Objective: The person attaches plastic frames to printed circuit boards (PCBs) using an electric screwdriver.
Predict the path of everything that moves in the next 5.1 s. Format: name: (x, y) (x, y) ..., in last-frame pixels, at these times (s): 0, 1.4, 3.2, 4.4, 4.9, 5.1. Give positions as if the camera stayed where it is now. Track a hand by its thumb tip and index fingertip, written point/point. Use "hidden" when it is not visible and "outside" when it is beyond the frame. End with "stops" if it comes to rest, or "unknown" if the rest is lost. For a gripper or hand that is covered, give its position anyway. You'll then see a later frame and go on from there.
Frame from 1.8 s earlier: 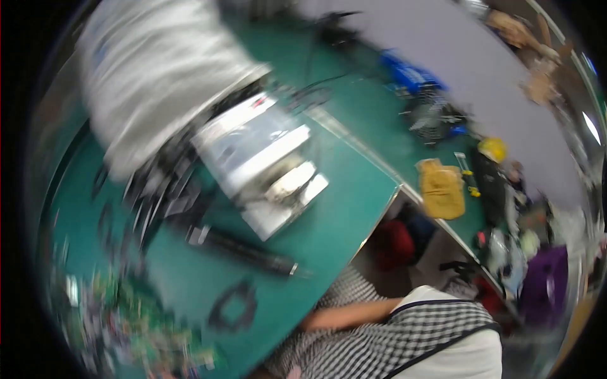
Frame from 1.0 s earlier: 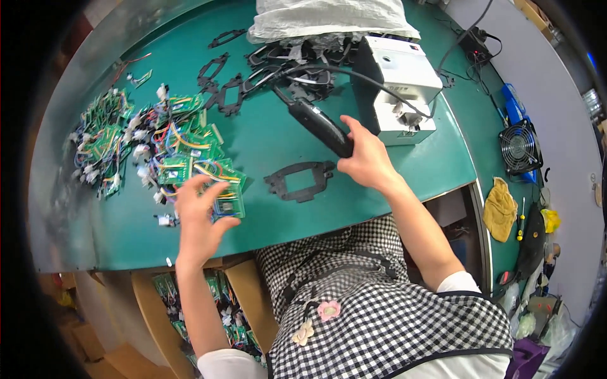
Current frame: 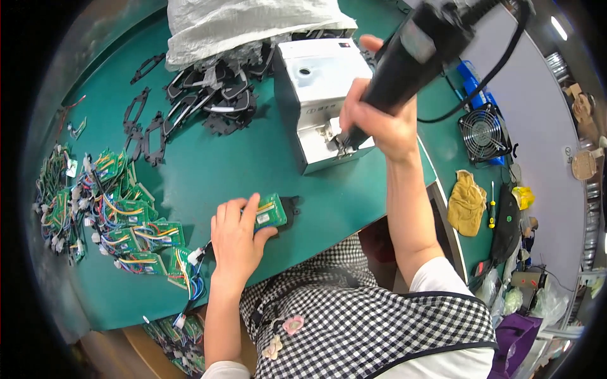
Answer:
black electric screwdriver: (403, 71) (397, 170) (397, 164) (428, 104) (375, 140) (372, 140)
green circuit board with wires: (266, 213) (285, 213) (295, 205) (293, 208) (296, 210) (294, 214)
black plastic frame: (277, 212) (292, 212) (299, 205) (298, 209) (301, 215) (299, 219)
left hand: (269, 233)/(256, 201) (288, 232)/(275, 201) (290, 225)/(281, 197) (280, 233)/(263, 201) (286, 231)/(276, 215) (286, 235)/(276, 214)
right hand: (351, 111)/(365, 41) (342, 172)/(388, 118) (342, 187)/(377, 129) (387, 111)/(439, 70) (295, 176)/(331, 109) (287, 177)/(323, 106)

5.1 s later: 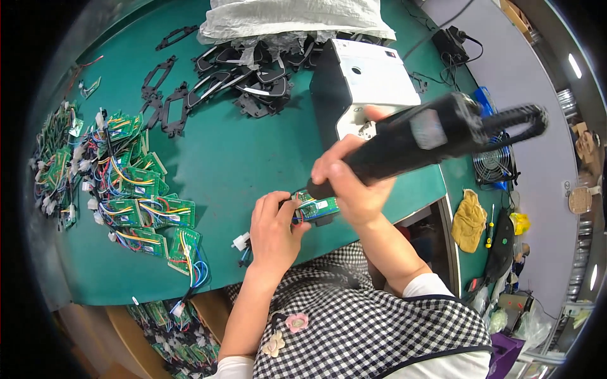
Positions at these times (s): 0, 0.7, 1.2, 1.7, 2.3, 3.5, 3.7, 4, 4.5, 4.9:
black electric screwdriver: (394, 147) (433, 179) (403, 153) (340, 118) (408, 146) (304, 129) (402, 126) (440, 156) (453, 184) (433, 150)
green circuit board with wires: (315, 206) (317, 198) (315, 204) (309, 208) (318, 202) (320, 204) (320, 204) (311, 200) (337, 202) (327, 207)
black plastic frame: (319, 211) (320, 202) (320, 210) (321, 217) (323, 210) (325, 212) (325, 212) (323, 209) (334, 214) (328, 214)
left hand: (302, 226)/(297, 204) (317, 217)/(315, 211) (307, 222)/(293, 205) (307, 222)/(297, 209) (306, 209)/(301, 201) (312, 221)/(302, 208) (312, 222)/(300, 207) (316, 213)/(305, 192) (339, 204)/(338, 198) (322, 183)/(323, 177)
right hand: (332, 164)/(373, 105) (424, 177)/(438, 129) (340, 165)/(383, 110) (290, 159)/(315, 101) (373, 149)/(397, 101) (277, 182)/(284, 129) (337, 150)/(369, 93) (405, 161)/(423, 118) (437, 182)/(448, 152) (410, 149)/(427, 121)

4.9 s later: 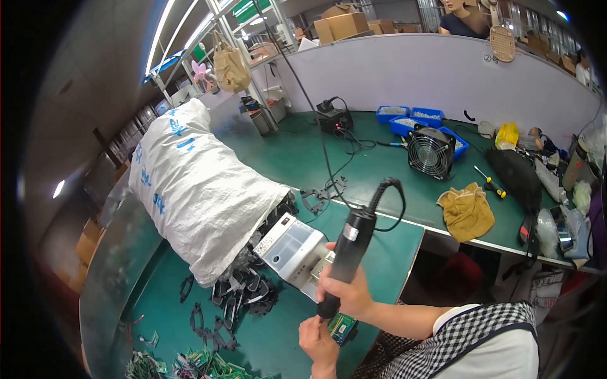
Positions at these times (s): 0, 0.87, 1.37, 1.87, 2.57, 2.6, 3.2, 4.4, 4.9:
black electric screwdriver: (346, 258) (319, 244) (315, 261) (315, 261) (308, 269) (310, 268) (307, 268) (307, 260) (302, 264)
left hand: (325, 321)/(323, 318) (303, 328)/(303, 326) (297, 326)/(305, 328) (289, 325)/(297, 327) (293, 326)/(300, 328) (292, 325)/(300, 328) (292, 325)/(299, 327) stops
right hand: (325, 281)/(329, 244) (301, 266)/(297, 234) (295, 284)/(293, 251) (295, 284)/(296, 251) (290, 290)/(290, 259) (290, 290)/(290, 259) (288, 291)/(288, 256) (286, 289)/(288, 274) (285, 294)/(285, 277)

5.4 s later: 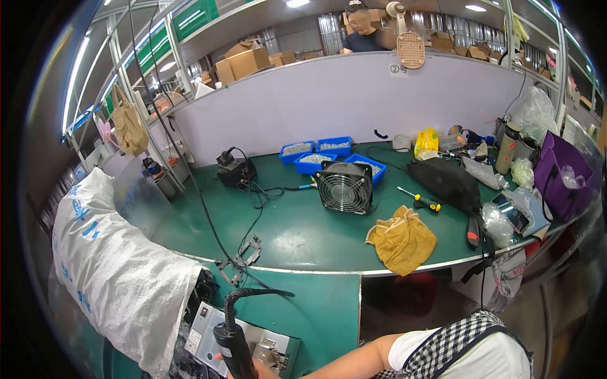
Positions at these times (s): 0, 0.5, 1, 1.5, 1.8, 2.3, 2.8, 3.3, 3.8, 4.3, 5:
black electric screwdriver: (236, 354) (237, 353) (235, 355) (237, 354) (235, 354) (236, 355) (238, 357) (259, 336) outside outside outside
right hand: outside/(226, 373) outside/(220, 361) outside/(221, 365) outside/(226, 368) outside/(225, 368) outside/(229, 374) outside/(229, 374) (247, 367)/(239, 359) outside/(231, 377) outside outside

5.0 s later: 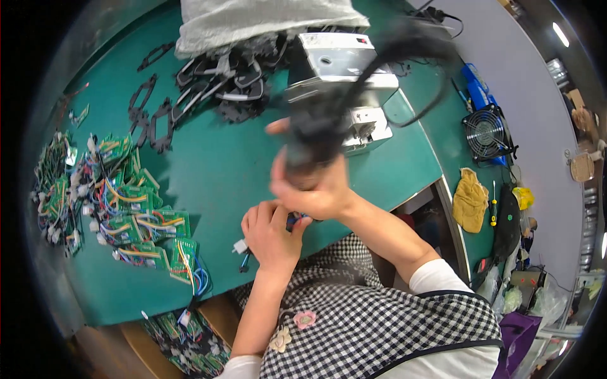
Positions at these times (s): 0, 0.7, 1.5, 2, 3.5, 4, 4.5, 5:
black electric screwdriver: (313, 137) (439, 140) (337, 196) (466, 175) (423, 186) (470, 149) (457, 117) (450, 138)
green circuit board with wires: (296, 218) (315, 199) (295, 185) (282, 176) (243, 145) stops
black plastic frame: (315, 210) (318, 201) (298, 189) (285, 180) (248, 148) stops
green circuit board with wires: (183, 260) (183, 260) (183, 260) (183, 260) (183, 260) (205, 258) (229, 234) (226, 238)
left hand: (300, 222)/(285, 203) (288, 202)/(288, 198) (288, 205)/(285, 208) (250, 170)/(249, 168) (276, 220)/(269, 205) (214, 268)/(192, 251) (243, 265)/(220, 239) (232, 256)/(210, 232)
right hand: (284, 175)/(284, 119) (385, 147)/(418, 91) (289, 228)/(278, 184) (433, 173)/(458, 129) (391, 199)/(420, 147) (443, 148)/(468, 104) (395, 118)/(428, 64) (411, 146)/(435, 101)

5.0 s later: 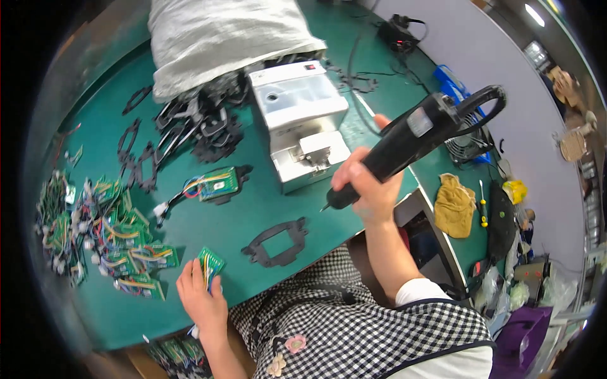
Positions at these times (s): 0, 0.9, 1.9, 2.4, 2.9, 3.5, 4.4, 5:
black electric screwdriver: (394, 152) (382, 178) (330, 179) (378, 100) (369, 181) (354, 194) (378, 128) (279, 174)
black plastic frame: (277, 244) (277, 244) (283, 237) (289, 230) (289, 230) (284, 232) (290, 235) (275, 240)
green circuit board with wires: (209, 266) (270, 244) (282, 237) (286, 232) (285, 231) (281, 231) (286, 237) (276, 243)
left hand: (217, 283)/(196, 262) (263, 267)/(252, 236) (275, 259)/(269, 233) (287, 260)/(274, 229) (278, 254)/(274, 231) (275, 254)/(273, 230) (290, 270)/(280, 247) (281, 262)/(281, 247)
right hand: (350, 168)/(376, 117) (340, 190)/(370, 135) (284, 213)/(289, 160) (323, 132)/(354, 81) (315, 206)/(340, 151) (300, 227)/(308, 175) (322, 147)/(353, 96) (243, 218)/(246, 191)

